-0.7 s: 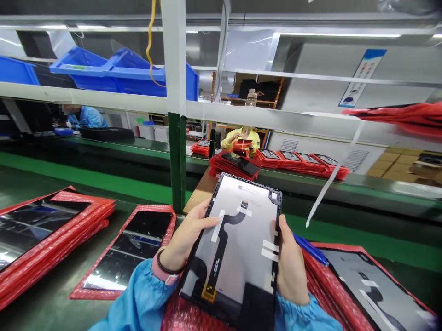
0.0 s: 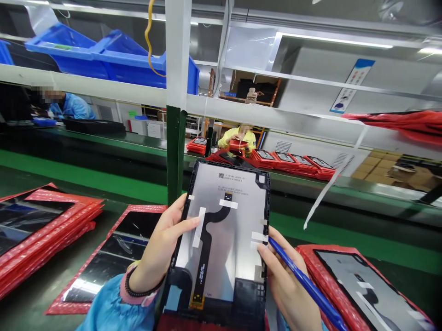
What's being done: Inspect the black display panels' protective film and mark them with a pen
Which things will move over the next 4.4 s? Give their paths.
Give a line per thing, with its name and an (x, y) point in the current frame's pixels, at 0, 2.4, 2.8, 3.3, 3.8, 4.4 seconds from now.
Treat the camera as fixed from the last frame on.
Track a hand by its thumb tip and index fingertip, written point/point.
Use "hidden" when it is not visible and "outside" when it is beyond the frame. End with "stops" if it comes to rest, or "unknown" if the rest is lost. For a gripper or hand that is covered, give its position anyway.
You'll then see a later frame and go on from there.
black display panel: (220, 241) (251, 238) (208, 204) (204, 203) (203, 200) (206, 204)
blue pen: (307, 285) (324, 293) (273, 276) (263, 257) (258, 255) (275, 282)
left hand: (204, 215)/(202, 193) (187, 196)/(189, 197) (157, 217)/(161, 219) (182, 269)/(181, 269) (173, 246)/(176, 248) (147, 187)/(149, 187)
right hand: (259, 243)/(260, 225) (290, 260)/(265, 242) (241, 255)/(267, 214) (228, 265)/(275, 218) (230, 252)/(263, 213) (243, 278)/(256, 222)

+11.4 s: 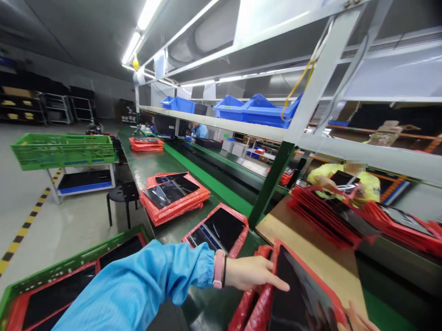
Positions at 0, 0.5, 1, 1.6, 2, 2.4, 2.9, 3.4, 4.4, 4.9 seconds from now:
black display panel: (303, 299) (222, 244) (214, 235) (226, 234) stops
black display panel: hidden outside outside outside outside outside outside (348, 281) (402, 302) (395, 307)
red bubble-wrap sleeve: (297, 299) (221, 249) (214, 239) (225, 236) stops
left hand: (289, 293)/(274, 280) (223, 226)/(229, 221) (214, 218)/(217, 212) (264, 287)/(268, 275) (267, 283)/(266, 266) (267, 273)/(265, 269) (301, 303)/(302, 283) (323, 248)/(318, 237) (332, 268)/(342, 279) (297, 218)/(295, 218)

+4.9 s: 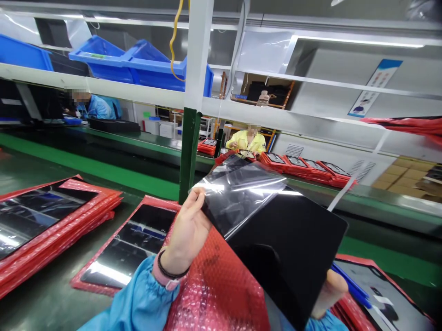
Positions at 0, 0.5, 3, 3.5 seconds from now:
black display panel: (271, 232) (231, 197) (224, 255) (227, 260)
blue pen: (351, 286) (286, 263) hidden (290, 299)
left hand: (205, 191)/(204, 191) (182, 217)/(182, 215) (181, 197)/(189, 208) (185, 205)/(193, 220)
right hand: (323, 254)/(304, 252) (257, 246)/(296, 218) unknown

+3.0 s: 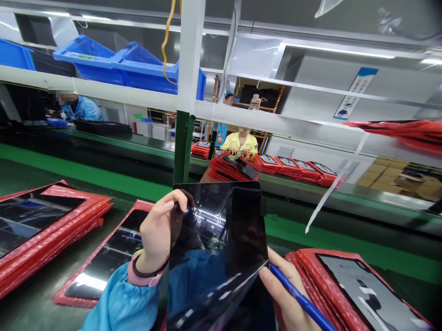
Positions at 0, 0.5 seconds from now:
left hand: (173, 201)/(182, 212) (178, 209)/(186, 224)

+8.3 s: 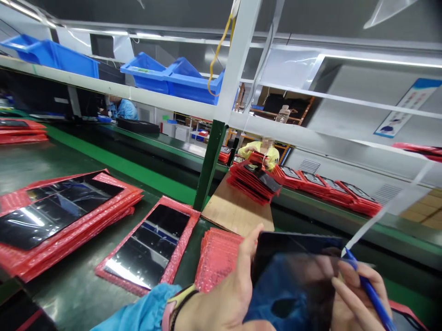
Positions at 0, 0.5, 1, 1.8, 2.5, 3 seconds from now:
black display panel: (298, 287) (295, 288) (291, 290) (239, 264) hidden hidden
blue pen: (368, 289) (373, 294) (379, 300) (361, 273) (352, 271) (334, 257)

